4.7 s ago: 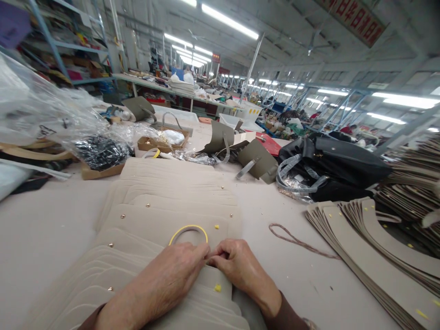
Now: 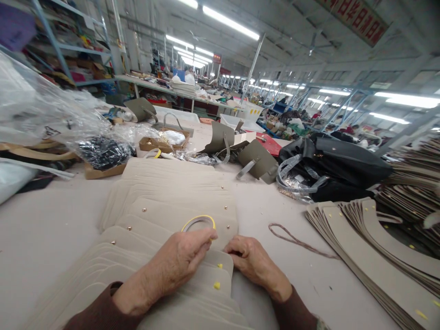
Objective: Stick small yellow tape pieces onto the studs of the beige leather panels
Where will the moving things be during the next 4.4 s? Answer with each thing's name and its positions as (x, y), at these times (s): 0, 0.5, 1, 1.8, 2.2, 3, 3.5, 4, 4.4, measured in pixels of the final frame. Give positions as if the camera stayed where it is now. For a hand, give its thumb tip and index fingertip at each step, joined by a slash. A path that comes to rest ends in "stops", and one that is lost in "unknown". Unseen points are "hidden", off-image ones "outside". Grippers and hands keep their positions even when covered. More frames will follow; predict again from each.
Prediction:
yellow tape roll: (199, 228) (199, 234) (197, 229) (191, 229) (190, 229) (196, 226) (200, 231) (198, 228) (191, 219)
left hand: (207, 243)/(217, 242) (209, 251)/(220, 229) (210, 245)/(212, 254) (199, 245)/(207, 248) (200, 244)/(205, 249) (210, 240)/(220, 226) (213, 246)/(220, 230) (212, 242)/(213, 252) (203, 233)/(206, 237)
right hand: (228, 255)/(224, 262) (222, 249)/(214, 252) (219, 238)/(221, 245) (228, 227)/(226, 234) (231, 230)/(230, 234) (225, 247)/(222, 251) (221, 244)/(215, 249) (221, 235)/(220, 242) (228, 225)/(228, 229)

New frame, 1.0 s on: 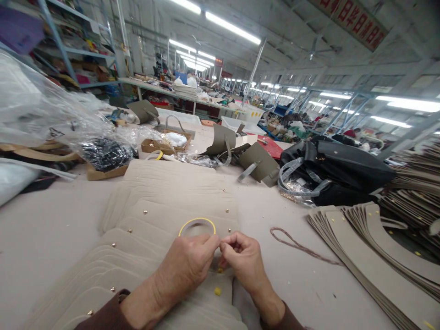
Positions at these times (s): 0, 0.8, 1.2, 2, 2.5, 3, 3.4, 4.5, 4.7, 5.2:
yellow tape roll: (197, 232) (192, 232) (190, 232) (196, 230) (200, 234) (199, 232) (191, 222) (189, 227) (190, 228) (199, 233)
small yellow tape piece: hidden hidden hidden hidden hidden hidden (228, 230) (226, 248) hidden hidden
left hand: (211, 249)/(212, 259) (199, 249)/(207, 252) (200, 248)/(206, 253) (211, 244)/(221, 230) (214, 251)/(221, 234) (213, 246)/(214, 256) (203, 237)/(207, 241) (202, 241)/(205, 247) (203, 243)/(206, 249) (212, 247)/(223, 225)
right hand: (220, 242)/(222, 249) (228, 230)/(227, 237) (232, 233)/(230, 238) (226, 251)/(222, 255) (222, 249)/(216, 254) (221, 239)/(221, 246) (229, 228)/(229, 233) (231, 248)/(228, 254) (228, 244)/(226, 253) (229, 243)/(223, 240)

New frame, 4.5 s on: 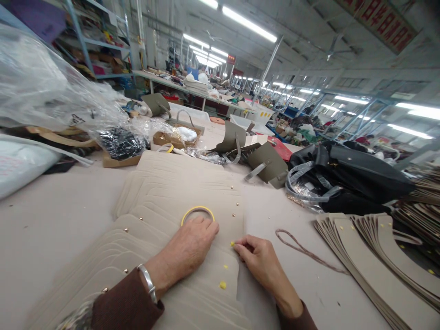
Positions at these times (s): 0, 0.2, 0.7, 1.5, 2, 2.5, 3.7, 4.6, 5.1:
yellow tape roll: (197, 220) (199, 221) (208, 226) (208, 225) (201, 221) (199, 221) (209, 225) (201, 215) (201, 216)
small yellow tape piece: hidden hidden hidden (230, 232) (230, 224) (231, 224) hidden (229, 245) hidden
left hand: (210, 234)/(212, 240) (211, 236)/(213, 242) (221, 241)/(233, 221) (220, 240)/(221, 248) (211, 240)/(215, 242) (210, 238)/(213, 242) (222, 241)/(230, 230) (214, 233)/(219, 230) (212, 232)/(218, 230)
right hand: (237, 245)/(234, 251) (234, 241)/(231, 249) (237, 239)/(230, 236) (230, 231)/(231, 237) (231, 223)/(229, 229) (237, 221)/(238, 224) (230, 239)/(223, 243) (240, 227)/(240, 229) (230, 246)/(224, 245)

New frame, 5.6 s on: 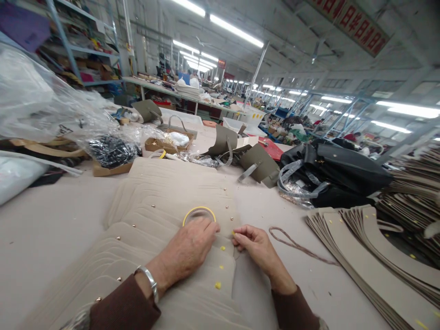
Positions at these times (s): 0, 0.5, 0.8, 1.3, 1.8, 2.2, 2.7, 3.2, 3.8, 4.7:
yellow tape roll: (199, 220) (200, 225) (195, 222) (197, 224) (203, 232) (199, 229) (198, 227) (200, 223) (175, 221) (194, 217)
small yellow tape piece: (233, 233) (231, 235) (230, 242) (233, 246) (232, 248) (231, 250) (222, 252) (213, 255) stops
left hand: (211, 237)/(218, 235) (213, 248)/(219, 240) (211, 240)/(217, 235) (210, 239)/(216, 238) (211, 253)/(221, 249) (210, 248)/(218, 247) (211, 244)/(218, 244) (211, 236)/(220, 232) (181, 237)/(191, 237) (207, 228)/(218, 207)
right hand: (235, 234)/(234, 233) (231, 240)/(230, 233) (230, 244)/(232, 241) (233, 244)/(235, 248) (233, 251)/(231, 257) (235, 248)/(234, 244) (232, 248)/(228, 255) (238, 231)/(236, 225) (225, 225)/(224, 214) (218, 228)/(211, 222)

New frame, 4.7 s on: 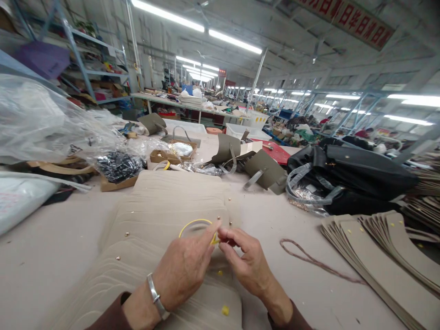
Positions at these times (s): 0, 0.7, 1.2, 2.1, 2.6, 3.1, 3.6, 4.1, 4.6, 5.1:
yellow tape roll: (197, 234) (194, 235) (189, 235) (187, 237) (187, 237) (186, 237) (186, 237) (185, 238) (188, 231) (194, 236)
small yellow tape piece: hidden hidden (222, 238) (219, 238) (219, 237) (219, 238) (218, 238) (218, 247) (218, 258) (218, 271)
left hand: (211, 245)/(222, 222) (209, 247)/(212, 257) (200, 250)/(207, 254) (197, 251)/(205, 253) (197, 251)/(205, 254) (197, 251)/(205, 252) (198, 250)/(205, 252) (196, 252)/(204, 255) (198, 245)/(207, 245) (206, 252)/(216, 234)
right hand: (223, 246)/(215, 238) (219, 244)/(218, 252) (223, 235)/(223, 240) (223, 241)/(221, 244) (222, 235)/(221, 237) (222, 234)/(225, 243) (222, 233)/(224, 231) (221, 236)/(218, 242) (222, 267)/(220, 273) (217, 250)/(209, 254)

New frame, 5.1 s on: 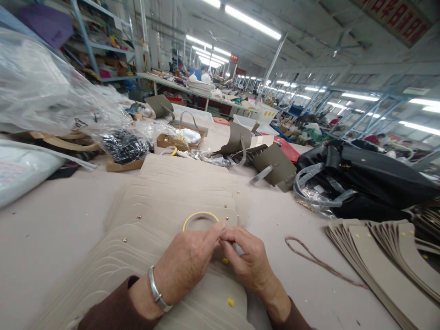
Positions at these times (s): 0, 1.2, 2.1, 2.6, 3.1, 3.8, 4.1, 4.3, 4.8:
yellow tape roll: (201, 225) (198, 227) (193, 231) (197, 231) (196, 231) (194, 230) (201, 223) (203, 222) (205, 229)
left hand: (214, 243)/(224, 226) (211, 243)/(215, 249) (212, 247)/(215, 251) (210, 248)/(214, 256) (209, 248)/(214, 251) (212, 245)/(214, 251) (214, 240)/(219, 241) (215, 240)/(222, 235) (218, 247)/(228, 230)
right hand: (226, 242)/(218, 245) (231, 237)/(231, 241) (231, 265)/(232, 252) (229, 250)/(228, 256) (227, 253)/(222, 256) (225, 251)/(225, 263) (228, 253)/(238, 274) (233, 238)/(228, 236) (231, 245)/(222, 249)

